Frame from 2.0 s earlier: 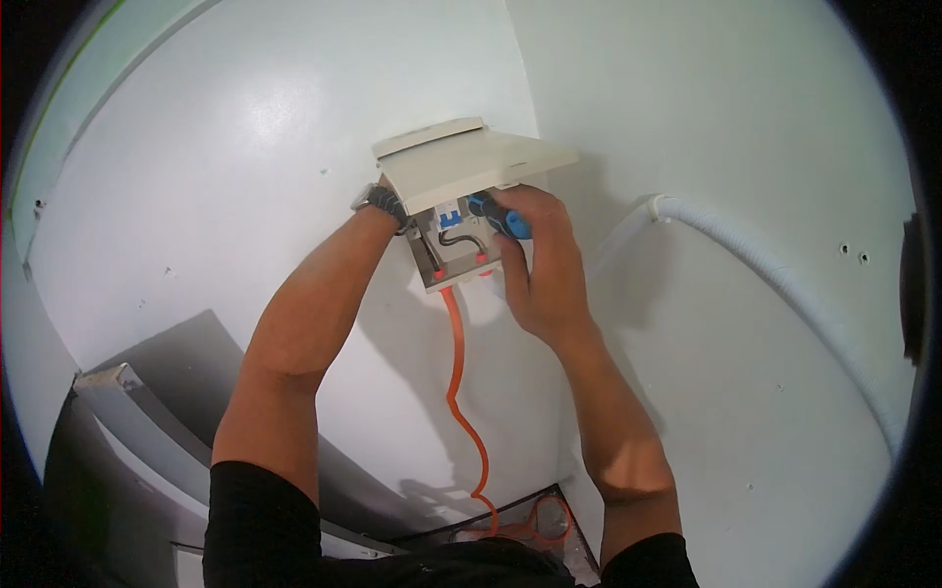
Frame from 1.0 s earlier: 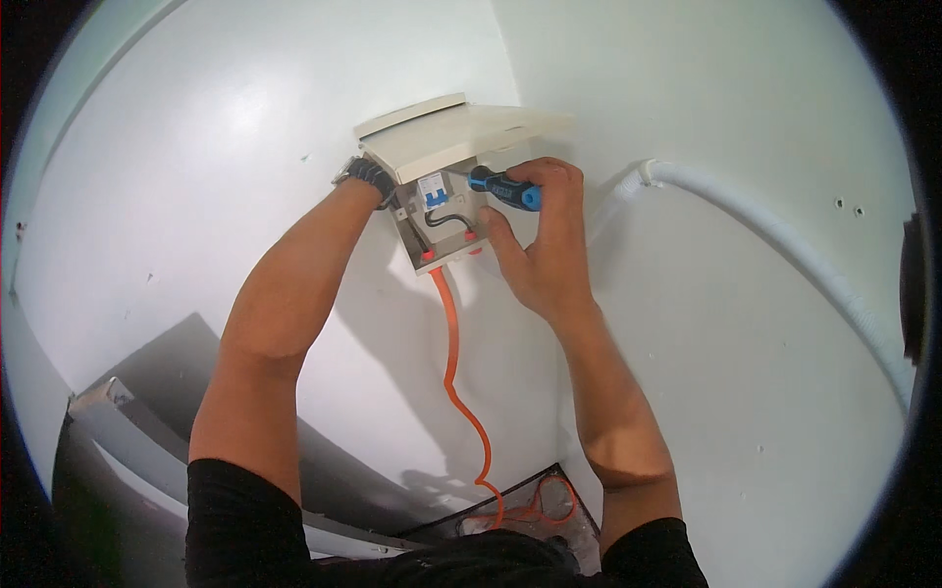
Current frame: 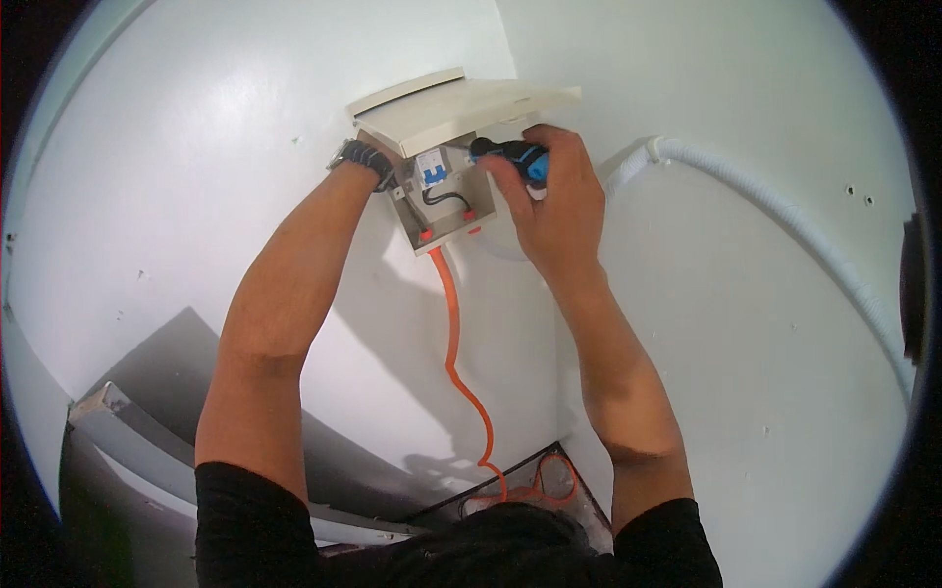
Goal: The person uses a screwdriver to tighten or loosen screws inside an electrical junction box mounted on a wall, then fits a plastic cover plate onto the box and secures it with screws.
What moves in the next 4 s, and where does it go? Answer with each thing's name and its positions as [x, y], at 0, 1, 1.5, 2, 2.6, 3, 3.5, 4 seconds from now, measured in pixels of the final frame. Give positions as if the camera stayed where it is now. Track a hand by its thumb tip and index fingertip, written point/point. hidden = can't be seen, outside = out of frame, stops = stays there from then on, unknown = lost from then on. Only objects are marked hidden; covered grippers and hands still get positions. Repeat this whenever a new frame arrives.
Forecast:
blue and black screwdriver: [497, 153] [477, 161] [484, 159] [485, 155] [488, 161] [489, 156] [471, 156] [492, 159]
left hand: [435, 102]/[450, 92] [436, 122]/[453, 99] [433, 119]/[445, 100] [443, 121]/[450, 98] [445, 121]/[448, 96] [446, 118]/[448, 94] [429, 120]/[437, 101] [445, 110]/[447, 98]
right hand: [493, 171]/[524, 132] [507, 182]/[524, 147] [519, 186]/[533, 169] [500, 176]/[507, 179] [519, 189]/[507, 165] [498, 162]/[496, 153] [479, 161]/[490, 160] [501, 162]/[503, 156]

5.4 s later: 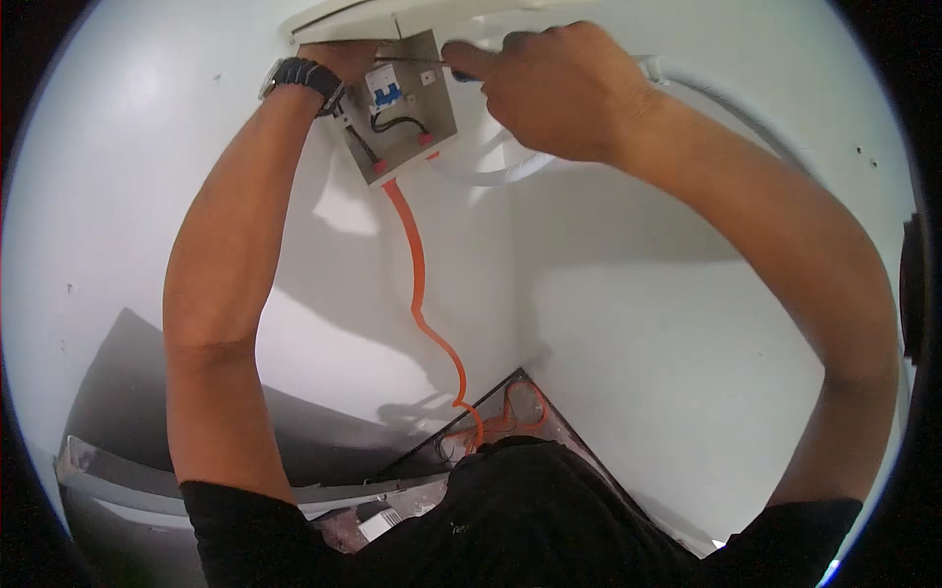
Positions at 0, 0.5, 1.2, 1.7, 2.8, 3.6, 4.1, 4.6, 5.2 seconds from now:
blue and black screwdriver: [462, 69] [466, 74] hidden hidden [488, 89] [499, 95] [483, 110] stops
left hand: [350, 41]/[360, 23] [342, 57]/[343, 46] [527, 18]/[521, 4] [421, 55]/[409, 38] [359, 69]/[360, 65] [384, 52]/[388, 35] [353, 64]/[364, 46] [348, 93]/[350, 78] [341, 88]/[346, 68]
right hand: [511, 97]/[473, 69] [498, 98]/[462, 57] [457, 95]/[460, 65] [430, 111]/[445, 100] [507, 108]/[514, 82] [521, 117]/[525, 90] [499, 132]/[506, 107] [494, 136]/[506, 103] [500, 133]/[502, 109]

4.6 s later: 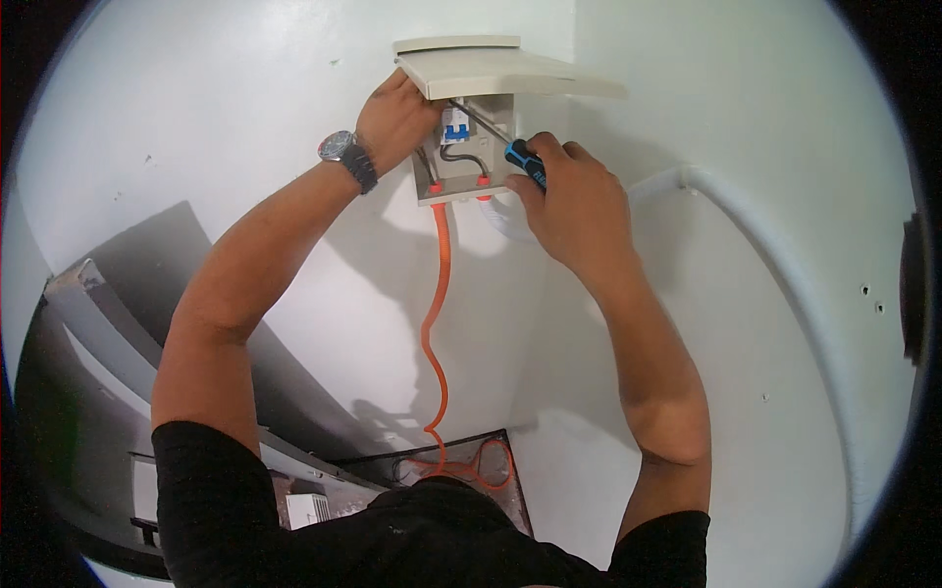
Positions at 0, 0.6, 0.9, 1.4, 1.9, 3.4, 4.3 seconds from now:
blue and black screwdriver: [517, 151] [512, 156] [510, 157] [510, 157] [490, 140] [506, 161] [551, 188]
left hand: [425, 109]/[432, 97] [419, 103]/[430, 88] [424, 104]/[434, 88] [436, 103]/[441, 89] [435, 103]/[437, 91] [457, 77]/[466, 67] [450, 85]/[462, 76]
right hand: [517, 181]/[540, 157] [521, 180]/[533, 161] [521, 184]/[532, 160] [522, 186]/[532, 156] [504, 158]/[515, 140] [494, 194]/[519, 163] [518, 185]/[538, 156]

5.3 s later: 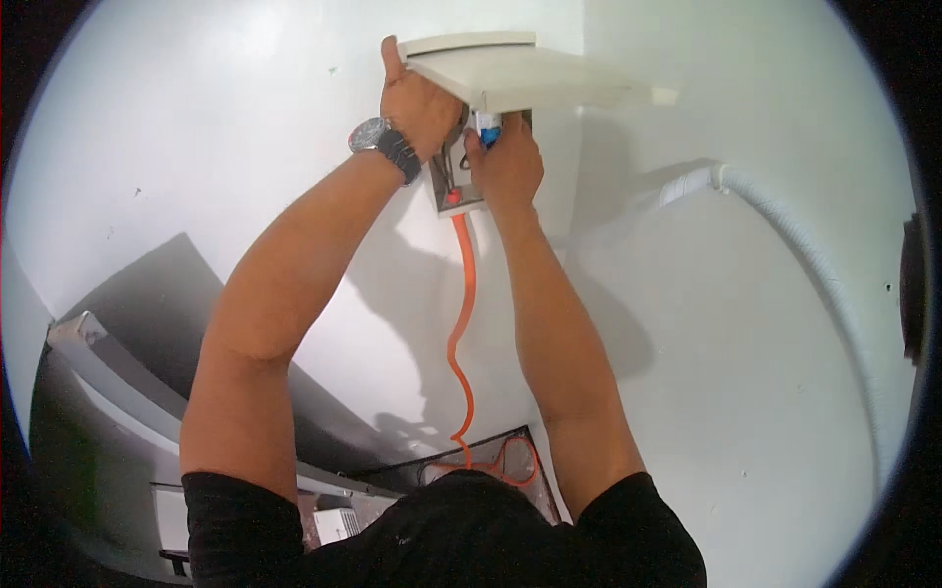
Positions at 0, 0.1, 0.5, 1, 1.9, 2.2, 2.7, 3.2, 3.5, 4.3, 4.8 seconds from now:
blue and black screwdriver: [490, 137] [459, 134] [468, 145] [472, 156] [523, 224] [522, 224] [523, 229] [529, 231] [586, 219] [603, 209] [611, 207]
left hand: [460, 84]/[465, 65] [436, 73]/[434, 47] [394, 56]/[436, 50] [392, 55]/[423, 48] [402, 62]/[407, 54] [399, 59]/[414, 52] [389, 55]/[418, 49] [377, 54]/[419, 48] [381, 57]/[418, 49] [399, 57]/[428, 51] [412, 56]/[438, 50]
right hand: [468, 135]/[503, 122] [441, 135]/[475, 115] [451, 140]/[482, 115] [454, 146]/[485, 122] [450, 156]/[477, 133] [450, 158]/[477, 136] [450, 156]/[475, 134] [449, 161]/[472, 137] [469, 133]/[476, 115] [483, 94]/[484, 99] [492, 85]/[485, 99]

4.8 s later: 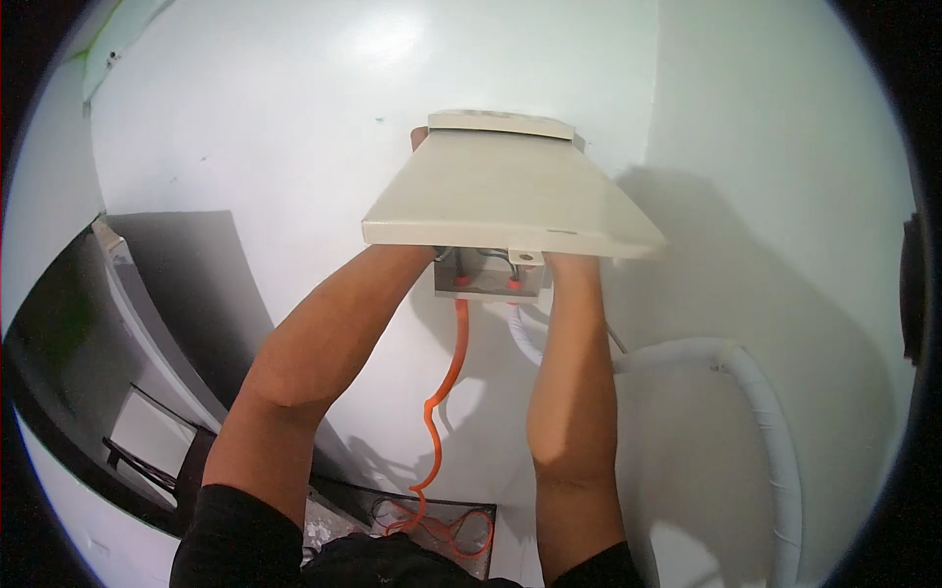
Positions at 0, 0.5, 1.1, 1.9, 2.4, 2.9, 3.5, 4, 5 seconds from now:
left hand: [464, 132]/[496, 130] [461, 129]/[494, 126] [457, 131]/[489, 129] [460, 131]/[494, 130] [460, 135]/[493, 133] [454, 146]/[486, 144] [455, 155]/[488, 153] [451, 153]/[484, 153] [447, 146]/[481, 147]
right hand: [534, 180]/[527, 192] [526, 180]/[535, 180] [535, 175]/[536, 183] [524, 182]/[531, 187] [535, 180]/[531, 191] [526, 175]/[530, 180] [524, 182]/[534, 181] [509, 193]/[524, 184] [510, 221]/[518, 200]

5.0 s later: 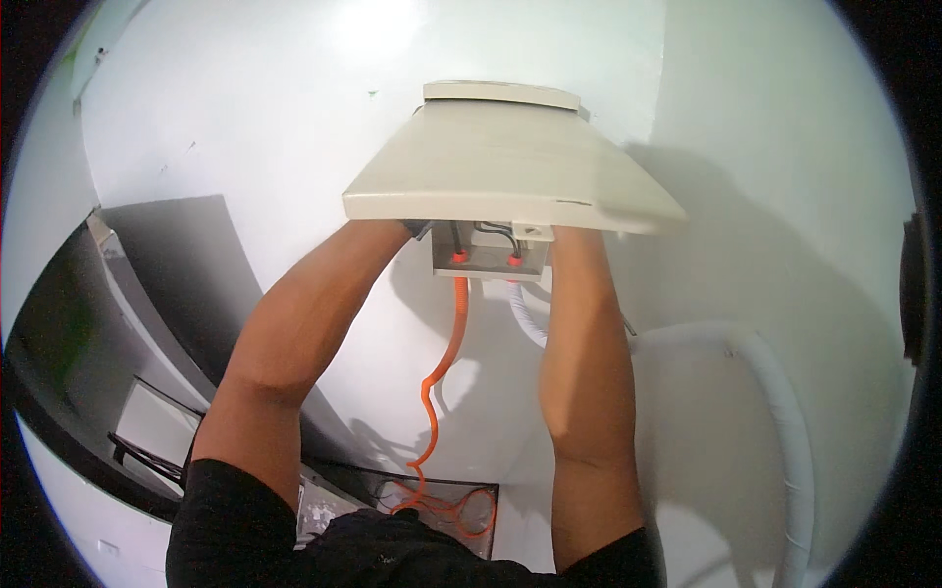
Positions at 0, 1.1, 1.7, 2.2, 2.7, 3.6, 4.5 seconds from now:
blue and black screwdriver: [630, 329] [567, 398] [507, 285] [482, 269] [513, 247] [542, 228] [537, 230]
left hand: [442, 118]/[478, 119] [504, 141]/[514, 134] [502, 133]/[505, 131] [496, 134]/[497, 134] [501, 132]/[509, 128] [510, 136]/[520, 127] [511, 142]/[524, 125]
right hand: [509, 196]/[517, 174] [529, 456]/[624, 506] [505, 321]/[532, 334] [477, 283]/[510, 262] [517, 281]/[553, 277] [549, 284]/[578, 270] [536, 264]/[566, 259]

